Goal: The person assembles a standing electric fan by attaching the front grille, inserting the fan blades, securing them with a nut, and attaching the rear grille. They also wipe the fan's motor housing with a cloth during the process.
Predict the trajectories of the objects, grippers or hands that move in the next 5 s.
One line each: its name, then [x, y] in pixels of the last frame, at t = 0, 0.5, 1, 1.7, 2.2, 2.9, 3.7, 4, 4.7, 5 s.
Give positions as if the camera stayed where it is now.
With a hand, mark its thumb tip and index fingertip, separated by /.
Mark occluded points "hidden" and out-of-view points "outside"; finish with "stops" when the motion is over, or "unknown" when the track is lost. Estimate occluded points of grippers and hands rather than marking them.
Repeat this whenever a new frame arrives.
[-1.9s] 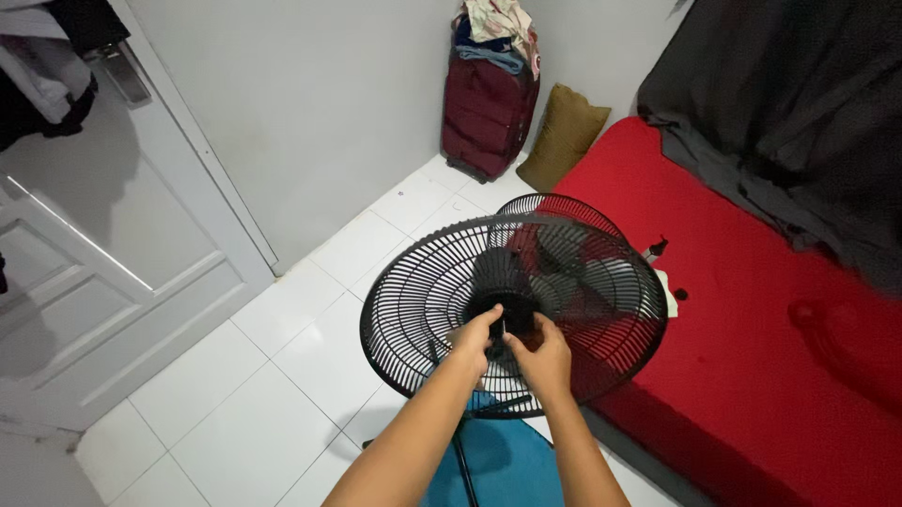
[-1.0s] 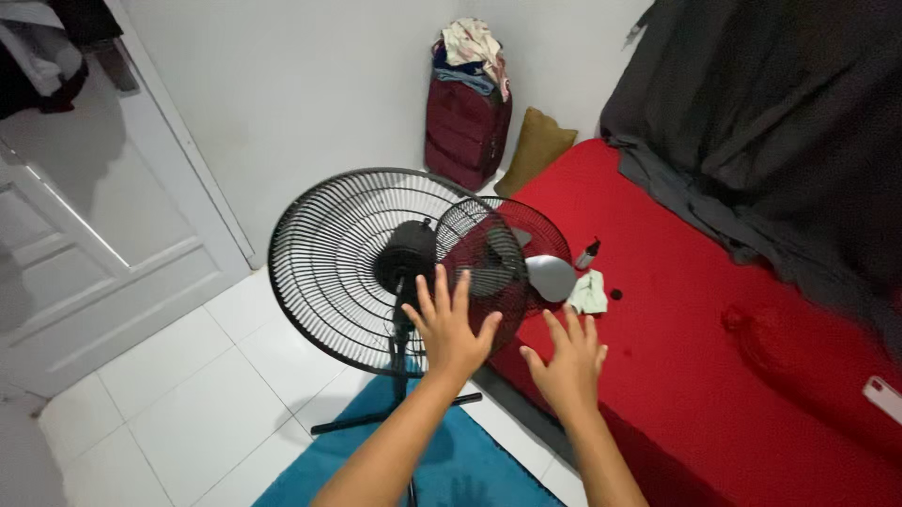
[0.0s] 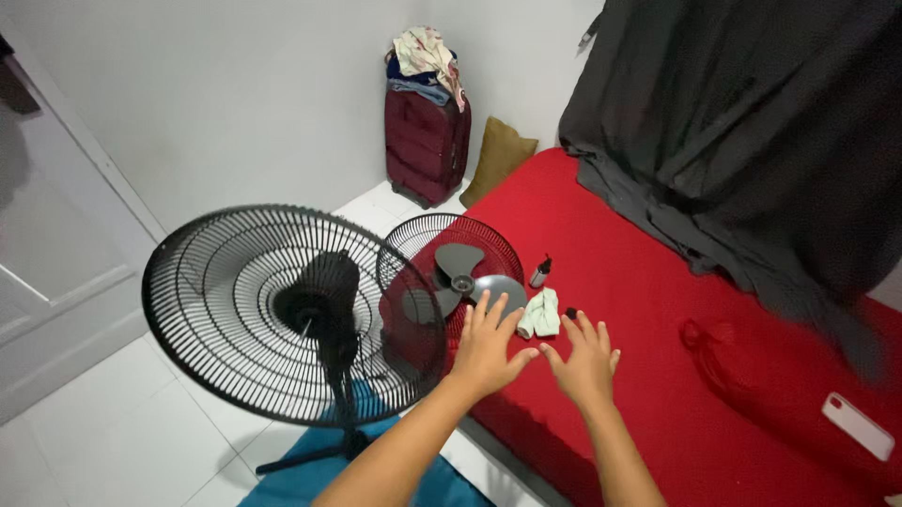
gray three-blade fan propeller: [462, 283] [462, 283] [462, 283] [456, 282] [468, 244] [539, 218] [362, 365] [311, 378] [290, 349] [288, 354]
left hand: [534, 355]/[520, 309] [536, 308]/[517, 272] [496, 294]/[470, 276] [479, 300]/[462, 299] [483, 280]/[466, 282] [530, 234]/[534, 240] [350, 367]/[346, 354] [305, 379]/[301, 364] [301, 361]/[296, 340] [302, 362]/[301, 335]
right hand: [542, 348]/[565, 317] [564, 306]/[583, 281] [565, 286]/[572, 269] [507, 302]/[514, 312] [521, 266]/[518, 269] [598, 320]/[587, 320] [434, 404]/[431, 368] [341, 397]/[339, 382] [406, 408]/[408, 407] [400, 408]/[404, 406]

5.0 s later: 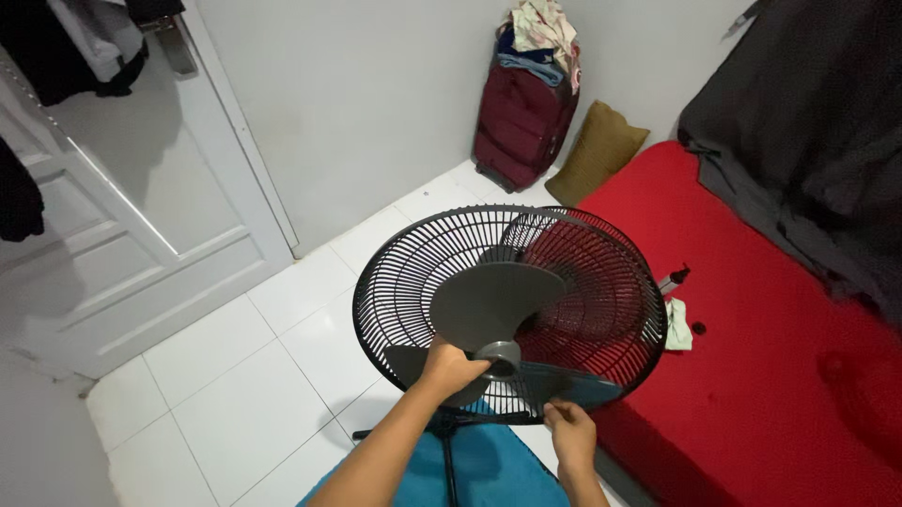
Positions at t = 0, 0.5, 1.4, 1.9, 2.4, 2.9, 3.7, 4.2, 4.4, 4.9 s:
gray three-blade fan propeller: [499, 356] [509, 360] [506, 370] [502, 393] [507, 374] [509, 354] [507, 342] [510, 339] [507, 335] [496, 328]
left hand: [491, 361]/[484, 332] [497, 367]/[498, 335] [493, 373]/[500, 359] [487, 374]/[495, 372] [490, 386]/[503, 364] [490, 368]/[492, 359] [500, 358]/[489, 336] [502, 341]/[485, 333] [501, 337]/[488, 328] [489, 337]/[477, 336]
right hand: [548, 407]/[548, 405] [518, 381]/[541, 359] [511, 397]/[505, 348] [515, 401]/[513, 372] [509, 407]/[506, 353] [510, 391]/[516, 379] [529, 348]/[541, 318] [520, 367]/[531, 367] [515, 355]/[524, 360] [508, 345]/[521, 343]

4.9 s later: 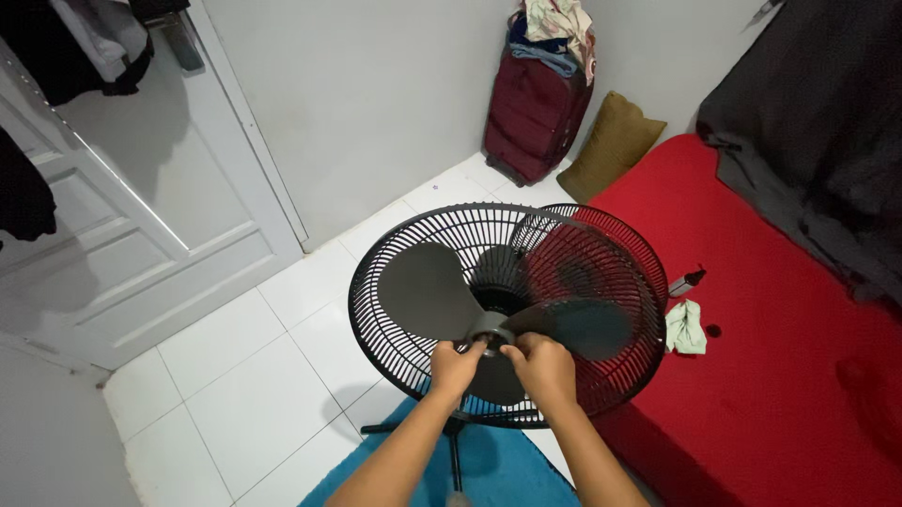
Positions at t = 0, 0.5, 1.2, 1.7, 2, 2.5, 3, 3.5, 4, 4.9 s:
small black blade nut: [713, 331] [713, 331] [713, 331] [713, 331] [713, 331] [713, 331] [713, 331] [692, 319] [737, 240] [594, 351]
left hand: [486, 339]/[474, 337] [486, 349]/[475, 350] [587, 422]/[569, 373] [808, 455]/[800, 376] [808, 426]/[791, 352] [745, 358]/[723, 308] [687, 319]/[669, 282] [688, 311]/[671, 282] [722, 260]/[692, 247] [554, 360]/[527, 339]
right hand: [504, 348]/[518, 346] [511, 354]/[525, 349] [618, 387]/[632, 373] [821, 456]/[857, 415] [886, 440]/outside [842, 375]/[857, 345] [751, 314]/[750, 295] [692, 316]/[689, 307] [733, 248]/[737, 226] [597, 363]/[591, 331]

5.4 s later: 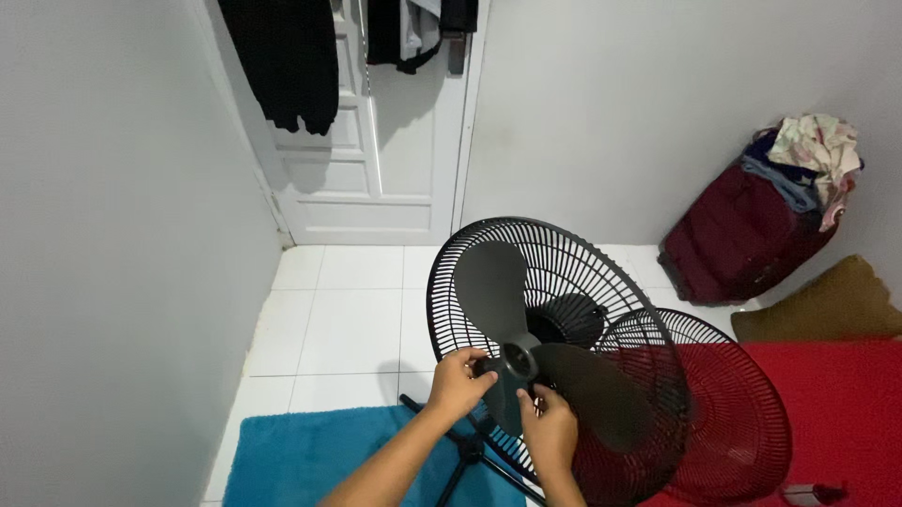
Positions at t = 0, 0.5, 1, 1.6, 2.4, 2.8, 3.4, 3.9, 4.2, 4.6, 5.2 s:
gray three-blade fan propeller: [520, 356] [520, 356] [520, 356] [525, 373] stops
small black blade nut: [537, 400] [493, 376] [503, 388] [525, 392] [521, 391] [522, 392] [523, 393] [519, 383] [524, 389] stops
left hand: [493, 377]/[486, 358] [484, 376]/[485, 355] [475, 374]/[493, 367] [505, 365]/[524, 355] [507, 365]/[528, 350] stops
right hand: [523, 391]/[537, 387] [498, 391]/[510, 394] [500, 388]/[509, 388] [526, 389]/[525, 393] [528, 390]/[512, 396] [526, 394]/[522, 397] [528, 396]/[532, 403] [500, 382]/[509, 372] [519, 395]/[534, 396] [511, 404]/[531, 385] [533, 390]/[521, 388]

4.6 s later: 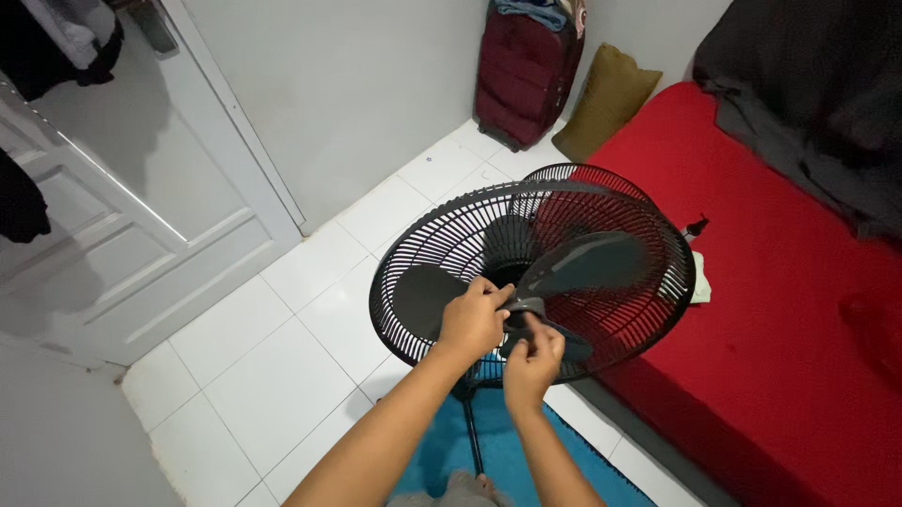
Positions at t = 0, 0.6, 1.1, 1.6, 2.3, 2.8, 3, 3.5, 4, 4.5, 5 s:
left hand: [506, 314]/[513, 287] [507, 314]/[513, 289] [506, 312]/[513, 286] [505, 313]/[513, 287] [506, 315]/[512, 288] [507, 315]/[513, 288] [505, 314]/[512, 288] [505, 316]/[507, 298] [509, 322]/[510, 295] [512, 313]/[502, 314] [512, 313]/[509, 301]
right hand: [524, 342]/[528, 314] [531, 316]/[518, 321] [529, 332]/[538, 322] [527, 320]/[533, 315] [521, 330]/[535, 318] [528, 325]/[517, 324] [527, 316]/[517, 325] [518, 311]/[524, 325] [536, 319]/[523, 315] [520, 310]/[515, 318] [512, 319]/[524, 322]

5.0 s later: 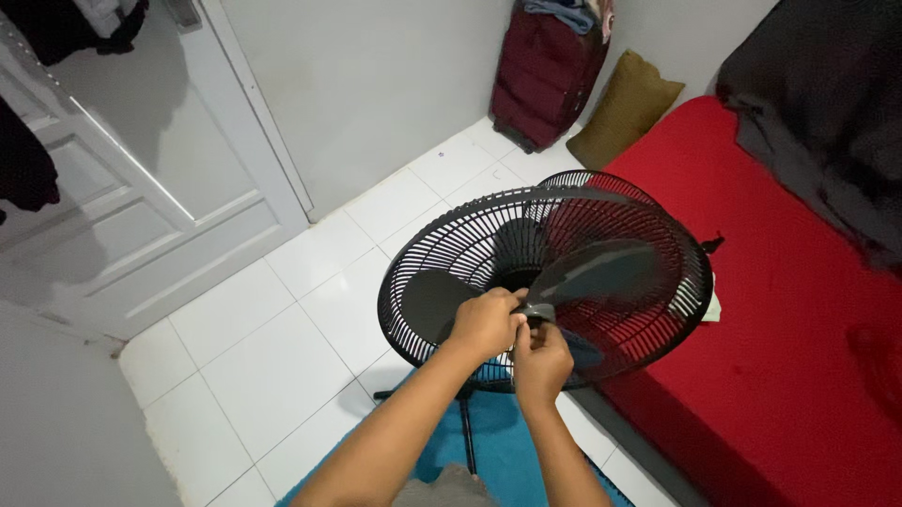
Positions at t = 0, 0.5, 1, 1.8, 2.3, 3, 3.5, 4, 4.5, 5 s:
small black blade nut: [534, 324] [538, 327] [537, 328] [592, 323] hidden hidden hidden hidden hidden hidden
pale green cloth: [709, 301] [709, 301] [709, 301] [709, 301] [709, 301] [709, 301] [693, 287] [740, 216] [726, 150] [522, 217]
left hand: [523, 316]/[521, 303] [526, 321]/[531, 295] [524, 322]/[528, 296] [801, 373]/[825, 327] [780, 337]/[781, 297] [705, 280]/[693, 255] [705, 272]/[689, 251] [743, 212]/[715, 185] [724, 177]/[685, 177] [572, 149]/[530, 151]
right hand: [523, 322]/[535, 325] [530, 319]/[529, 330] [528, 327]/[541, 325] [833, 364]/[880, 336] [854, 328]/[877, 306] [696, 288]/[703, 272] [688, 278]/[687, 271] [734, 232]/[725, 213] [680, 151]/[662, 120] [518, 236]/[496, 223]

